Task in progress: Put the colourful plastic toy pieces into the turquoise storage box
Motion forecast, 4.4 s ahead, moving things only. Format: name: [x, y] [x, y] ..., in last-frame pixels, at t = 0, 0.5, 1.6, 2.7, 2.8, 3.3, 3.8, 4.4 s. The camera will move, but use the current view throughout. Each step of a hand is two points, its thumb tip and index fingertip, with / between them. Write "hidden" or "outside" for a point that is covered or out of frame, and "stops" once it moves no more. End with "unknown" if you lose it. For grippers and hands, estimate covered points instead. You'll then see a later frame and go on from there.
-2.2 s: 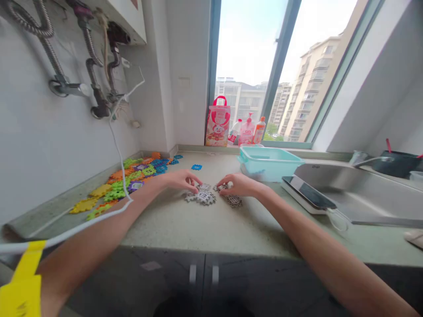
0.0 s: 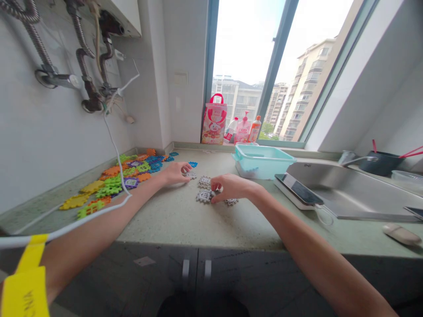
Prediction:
grey toy tile: [204, 196] [204, 196] [204, 196] [207, 193] [214, 189] [233, 193] [206, 175] [212, 181]
grey toy tile: [231, 202] [231, 202] [231, 202] [231, 202] [231, 202] [231, 200] [206, 180] hidden
grey toy tile: [217, 190] [219, 174] [214, 164] [228, 184] [227, 182] [227, 180] [220, 167] [216, 182]
left hand: [190, 179]/[191, 171] [202, 185]/[205, 175] [198, 177]/[199, 168] [202, 203]/[202, 192] [208, 201]/[208, 189] [226, 205]/[231, 192] [207, 184]/[203, 177] [211, 179]/[210, 173]
right hand: [213, 203]/[213, 193] [221, 181]/[215, 175] [219, 171]/[215, 166] [235, 189]/[228, 183] [233, 187]/[228, 182] [229, 187]/[227, 179] [223, 173]/[219, 167] [216, 189]/[211, 183]

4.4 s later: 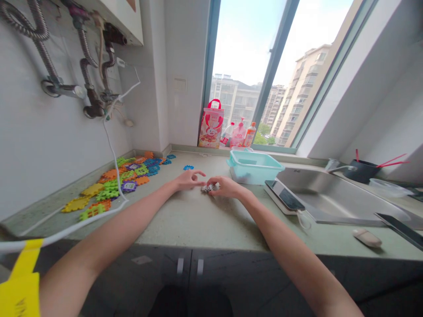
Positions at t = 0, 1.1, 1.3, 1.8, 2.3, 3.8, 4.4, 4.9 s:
left hand: [207, 184]/[205, 177] [201, 169]/[200, 179] [202, 176]/[198, 184] [191, 175]/[185, 167] [193, 176]/[181, 169] unknown
right hand: [211, 193]/[207, 187] [228, 164]/[223, 158] [205, 188]/[204, 178] [204, 190]/[203, 182] stops

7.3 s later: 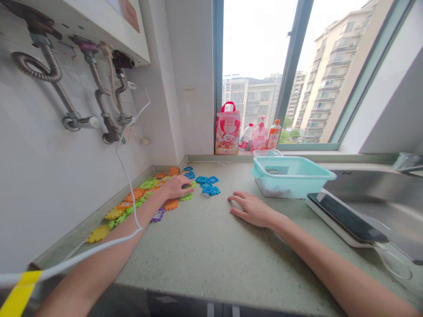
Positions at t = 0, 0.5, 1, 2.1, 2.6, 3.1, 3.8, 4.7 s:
left hand: [194, 189]/[193, 189] [188, 177]/[188, 175] [207, 180]/[208, 178] [200, 196]/[194, 195] [200, 171]/[197, 169] unknown
right hand: [231, 210]/[228, 200] [230, 209]/[228, 200] [230, 209]/[228, 200] [226, 206]/[224, 199] [226, 206]/[224, 198] [227, 199]/[226, 186] [229, 203]/[226, 197] [251, 201]/[241, 196]

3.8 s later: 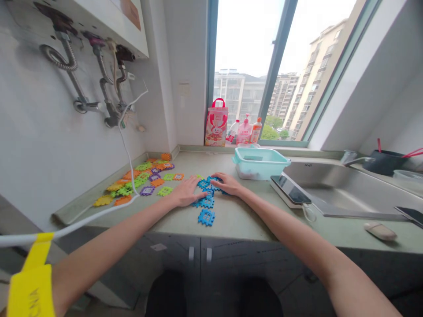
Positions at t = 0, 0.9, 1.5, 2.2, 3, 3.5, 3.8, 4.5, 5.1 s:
blue toy tile: [205, 167] [205, 167] [205, 167] [205, 167] [205, 167] [220, 180] [217, 171] [222, 181] hidden
stack of blue toy tiles: hidden [232, 190] [231, 190] [232, 190] [221, 185] [226, 182] [221, 172] [226, 179] [217, 179]
blue toy tile: hidden [192, 181] [191, 183] [194, 176] [198, 179] [198, 196] [195, 191] [206, 192] [206, 197]
green toy tile: [199, 177] [199, 177] [188, 173] stops
left hand: [207, 194]/[202, 180] [190, 177]/[195, 177] [191, 177]/[192, 173] [193, 181]/[192, 175] [195, 185]/[198, 177] [193, 203]/[200, 192] [191, 198]/[196, 189] [204, 200]/[209, 191] [203, 203]/[212, 193]
right hand: [212, 182]/[211, 178] [230, 182]/[223, 179] [229, 182]/[224, 180] [235, 192]/[231, 189] [222, 190]/[219, 183] [225, 187]/[223, 181] [223, 177]/[222, 172] [225, 181]/[226, 177] [217, 185]/[216, 178]

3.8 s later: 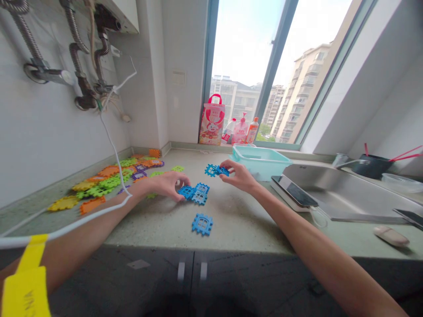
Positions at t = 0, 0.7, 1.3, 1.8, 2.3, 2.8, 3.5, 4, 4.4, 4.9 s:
blue toy tile: [212, 170] [217, 181] hidden hidden hidden hidden hidden hidden hidden hidden
stack of blue toy tiles: [218, 170] [223, 178] [213, 178] [209, 182] [211, 181] [221, 178] [221, 183] [210, 179] [206, 187] [202, 216]
blue toy tile: [187, 191] [200, 193] [201, 198] [200, 200] [200, 202] [199, 201] [197, 190] [201, 188] [201, 190] hidden
left hand: [181, 199]/[188, 189] [198, 202]/[204, 192] [197, 206]/[207, 194] [195, 209]/[203, 197] [195, 211]/[205, 199] [194, 210]/[202, 199] [194, 197]/[198, 186] [203, 197]/[198, 189] [195, 200]/[203, 176] [182, 174]/[188, 172]
right hand: [221, 176]/[220, 169] [222, 180]/[223, 176] [213, 185]/[212, 177] [206, 189]/[207, 182] [209, 187]/[211, 180] [220, 182]/[221, 177] [222, 191]/[219, 182] [209, 186]/[209, 176] [205, 197]/[203, 182] [209, 233]/[196, 211]

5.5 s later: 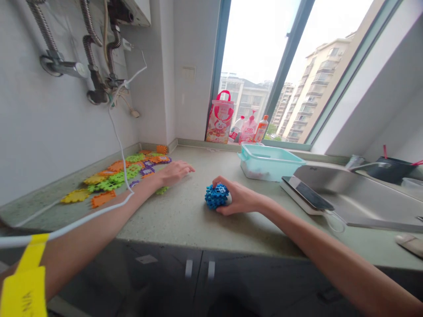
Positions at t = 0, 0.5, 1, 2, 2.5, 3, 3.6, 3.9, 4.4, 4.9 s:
stack of blue toy tiles: [217, 195] [228, 172] [287, 139] hidden hidden hidden hidden hidden hidden hidden
purple toy tile: hidden hidden hidden [133, 187] [133, 187] [180, 196] [206, 178] stops
left hand: [189, 170]/[194, 173] [190, 169]/[194, 171] [191, 170]/[195, 173] [188, 182]/[191, 180] [144, 205]/[144, 187] [162, 219]/[182, 204] [189, 181]/[185, 164] [186, 177]/[179, 173] [191, 187]/[192, 184] [151, 195]/[149, 189]
right hand: [219, 212]/[212, 189] [228, 184]/[230, 167] [276, 144]/[291, 135] [220, 180]/[219, 172] [225, 178]/[223, 174] [224, 178]/[221, 174] [224, 175]/[222, 170] [224, 175]/[223, 169] [225, 176]/[222, 170] [228, 182]/[225, 171]

